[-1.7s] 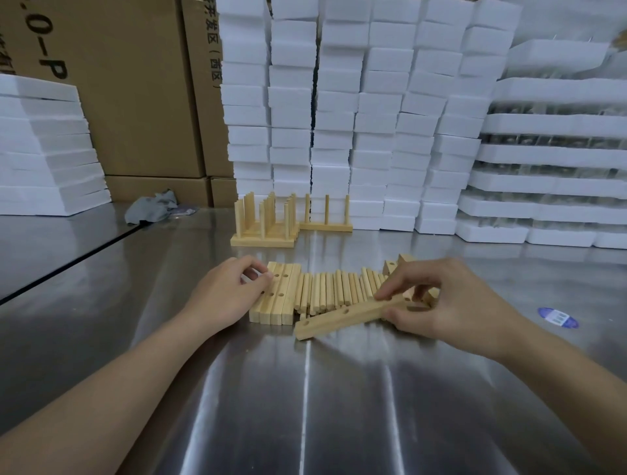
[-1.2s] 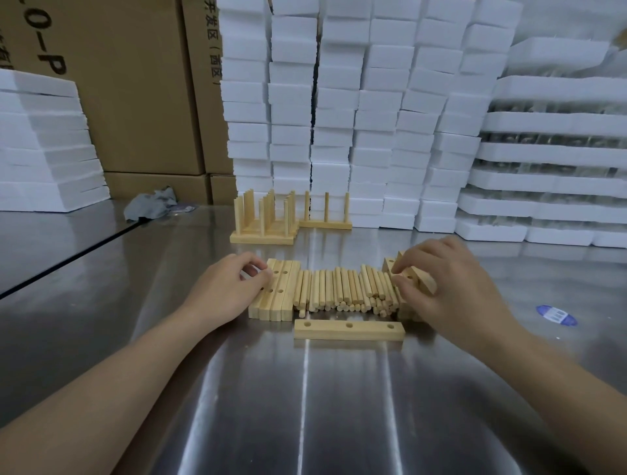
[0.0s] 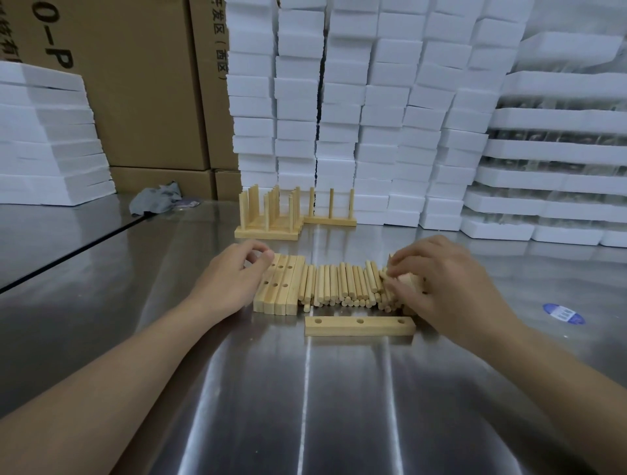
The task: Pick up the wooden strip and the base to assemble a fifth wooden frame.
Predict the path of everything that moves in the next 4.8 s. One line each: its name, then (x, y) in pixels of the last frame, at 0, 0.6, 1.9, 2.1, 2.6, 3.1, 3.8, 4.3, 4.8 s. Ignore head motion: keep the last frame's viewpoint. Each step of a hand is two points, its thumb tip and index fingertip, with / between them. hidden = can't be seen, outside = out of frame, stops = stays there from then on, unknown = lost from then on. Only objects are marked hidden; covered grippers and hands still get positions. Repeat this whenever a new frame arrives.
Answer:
wooden base bar with three holes: (360, 326) (360, 326) (360, 326) (360, 326) (386, 339) (391, 341) (384, 342) (388, 351) (399, 357)
round wooden dowel: hidden (375, 252) (360, 257) (360, 271) (356, 299) (356, 302) (352, 303) (352, 305) (356, 310)
left hand: (268, 249)/(273, 250) (324, 256)/(329, 256) (331, 271)/(328, 262) (343, 293)/(341, 289) (352, 339)/(338, 332) (351, 345)/(343, 332) (355, 348)/(343, 335) (352, 350)/(335, 338) (356, 355)/(344, 338)
right hand: (389, 281)/(390, 276) (413, 245)/(405, 240) (392, 257)/(396, 250) (382, 262)/(375, 258) (362, 277)/(365, 286) (358, 285)/(355, 291) (341, 302)/(356, 310) (335, 302)/(357, 311) (341, 299)/(359, 302)

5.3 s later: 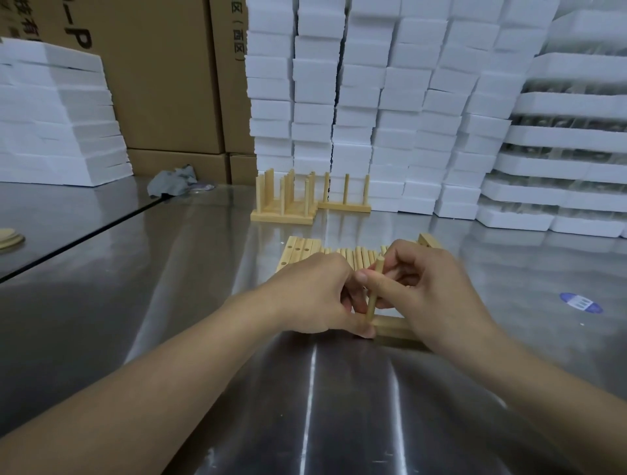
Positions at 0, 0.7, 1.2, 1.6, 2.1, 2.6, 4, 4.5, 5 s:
wooden base bar with three holes: (406, 329) (403, 325) (383, 314) (378, 310) (385, 312) stops
round wooden dowel: (374, 290) (372, 288) (344, 281) (338, 275) (346, 275) stops
round wooden dowel: hidden hidden hidden hidden hidden (395, 202) (406, 228) (393, 274) (391, 276)
left hand: (377, 332)/(356, 314) (376, 331)/(348, 321) (348, 325)/(326, 309) (356, 318)/(330, 294) (355, 317)/(333, 303) (356, 214)/(361, 215) (365, 251)/(371, 252) (364, 258)/(371, 261) (366, 261)/(375, 257)
right hand: (357, 273)/(383, 283) (359, 274)/(372, 278) (446, 196)/(431, 216) (389, 276)/(392, 254) (400, 264)/(400, 259) (436, 207)/(433, 195) (413, 217)/(400, 228) (387, 261)/(399, 284) (384, 269)/(394, 287)

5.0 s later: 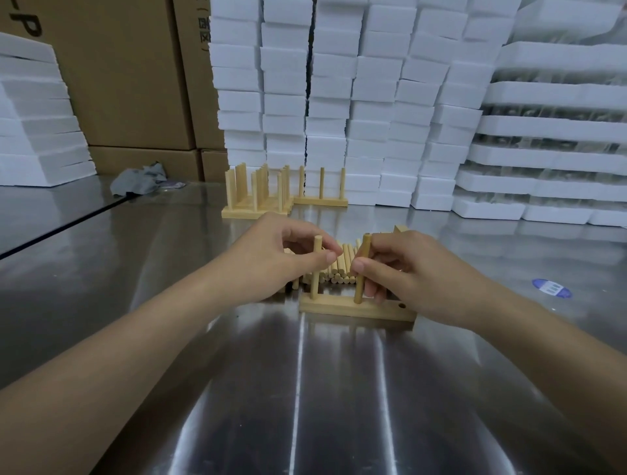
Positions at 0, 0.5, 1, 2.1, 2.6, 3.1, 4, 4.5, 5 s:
wooden base bar with three holes: (358, 308) (358, 308) (359, 310) (358, 310) (358, 306) (358, 309) (358, 311) (353, 304) (346, 303)
round wooden dowel: (315, 267) (318, 266) (317, 269) (317, 270) (317, 267) hidden hidden (310, 268) (303, 274)
round wooden dowel: (362, 268) (362, 269) (364, 264) (361, 267) (363, 267) (360, 268) (362, 269) (354, 267) (347, 267)
left hand: (335, 253)/(344, 249) (341, 264)/(378, 221) (337, 287)/(367, 202) (337, 284)/(375, 216) (336, 285)/(368, 228) (341, 280)/(358, 246) (335, 279)/(359, 244) (303, 203)/(319, 199) (300, 223)/(325, 242)
right hand: (354, 261)/(366, 279) (354, 261)/(367, 280) (358, 255)/(369, 271) (359, 269)/(357, 259) (352, 270)/(352, 272) (351, 270)/(358, 287) (350, 270)/(360, 285) (434, 221)/(411, 218) (384, 252)/(374, 242)

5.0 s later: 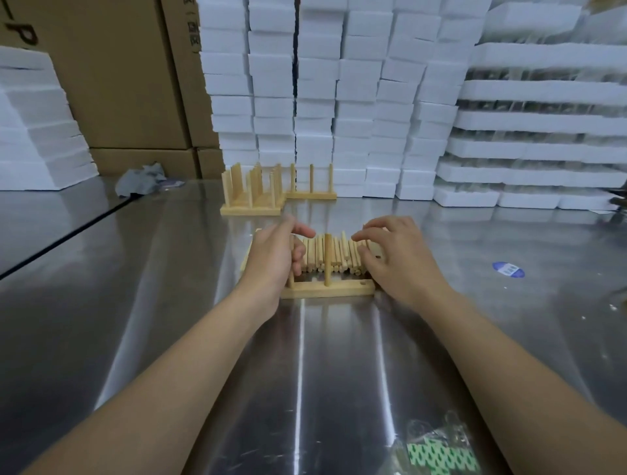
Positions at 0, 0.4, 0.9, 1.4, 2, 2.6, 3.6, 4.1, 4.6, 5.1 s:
wooden base bar with three holes: (327, 289) (306, 291) (306, 292) (306, 292) (306, 292) (311, 293) (336, 295) (306, 290) (307, 291) (303, 286)
round wooden dowel: (291, 266) (285, 267) (277, 268) (269, 269) hidden hidden (266, 256) (266, 259) (270, 258) (264, 256)
round wooden dowel: (327, 260) (305, 261) (304, 265) (304, 265) (304, 265) (306, 253) (304, 250) (304, 250) (307, 260) (303, 255)
round wooden dowel: hidden hidden (339, 209) (325, 210) (345, 254) (344, 260) hidden hidden (349, 259) (345, 257)
left hand: (288, 223)/(310, 238) (272, 221)/(292, 234) (280, 208)/(296, 214) (294, 203)/(298, 198) (328, 219)/(336, 206) (323, 231)/(343, 229) (400, 194)/(405, 216) (399, 206)/(384, 224) (213, 203)/(215, 235) (220, 227)/(222, 253)
right hand: (362, 244)/(354, 236) (342, 265)/(342, 245) (370, 209)/(365, 206) (349, 230)/(355, 221) (335, 244)/(336, 238) (337, 253)/(344, 249) (326, 270)/(326, 266) (330, 260)/(327, 256) (311, 269)/(324, 254) (333, 294)/(339, 287)

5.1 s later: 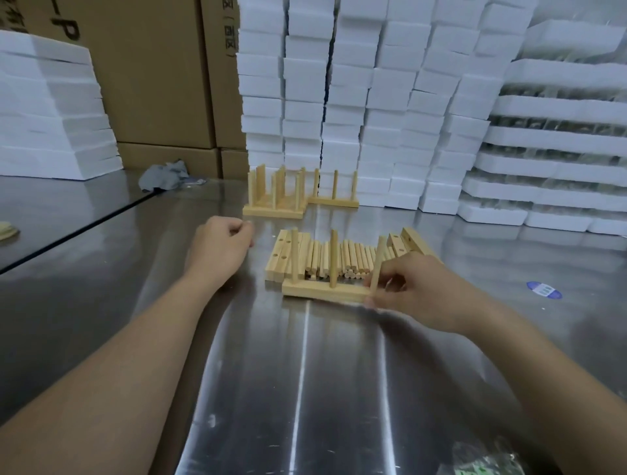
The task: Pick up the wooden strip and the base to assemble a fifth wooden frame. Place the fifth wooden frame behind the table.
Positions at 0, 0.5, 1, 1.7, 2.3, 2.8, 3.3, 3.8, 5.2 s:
wooden base bar with three holes: (332, 291) (347, 185) (339, 207) (332, 202) stops
round wooden dowel: (295, 256) (323, 162) (321, 190) (315, 185) stops
round wooden dowel: (334, 258) (348, 162) (342, 190) (335, 186) stops
round wooden dowel: (377, 263) (376, 164) (362, 193) (357, 188) stops
wooden base bar with three holes: (421, 247) (421, 247) (421, 247) (421, 247) (421, 247) (421, 247) (416, 214) (348, 301) (342, 302)
left hand: (247, 225)/(247, 251) (257, 232)/(253, 254) (257, 228)/(250, 253) (259, 229)/(249, 253) (264, 232)/(259, 255) (270, 236)/(271, 254) (269, 237)/(271, 252) (269, 239)/(267, 257) (268, 234)/(265, 252)
right hand: (364, 301)/(369, 294) (370, 190)/(373, 189) (359, 210)/(363, 208) (344, 207)/(361, 203) (366, 189)/(378, 184) (429, 229)/(443, 263) (425, 215)/(408, 241) (355, 272)/(371, 314) (371, 228)/(370, 225)

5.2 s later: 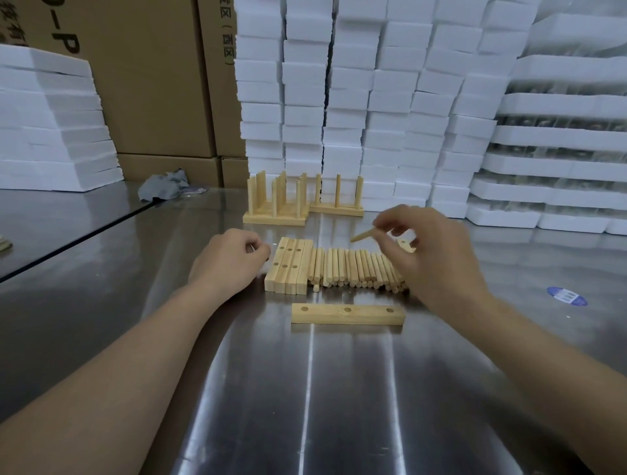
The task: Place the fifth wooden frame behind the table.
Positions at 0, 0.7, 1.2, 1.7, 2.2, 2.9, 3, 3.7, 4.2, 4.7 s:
wooden base bar with three holes: (348, 313) (348, 313) (348, 313) (348, 313) (348, 313) (348, 313) (348, 313) (373, 321) (379, 320) (372, 318)
round wooden dowel: (370, 233) (354, 233) (351, 232) (349, 236) (353, 236) (350, 233) (349, 234) (337, 279) (337, 283) (343, 283)
left hand: (268, 241)/(265, 261) (326, 233)/(326, 225) (318, 247)/(317, 222) (319, 249)/(318, 221) (318, 242)/(323, 226) (303, 222)/(313, 213) (312, 221)/(315, 216) (325, 322)/(323, 308) (336, 325)/(326, 314) (337, 329)/(324, 316)
right hand: (377, 233)/(376, 229) (381, 239)/(383, 224) (383, 240)/(386, 227) (380, 244)/(384, 231) (373, 243)/(376, 235) (373, 245)/(373, 236) (371, 245)/(373, 236) (340, 258)/(342, 254) (334, 268)/(341, 259) (327, 280)/(334, 281)

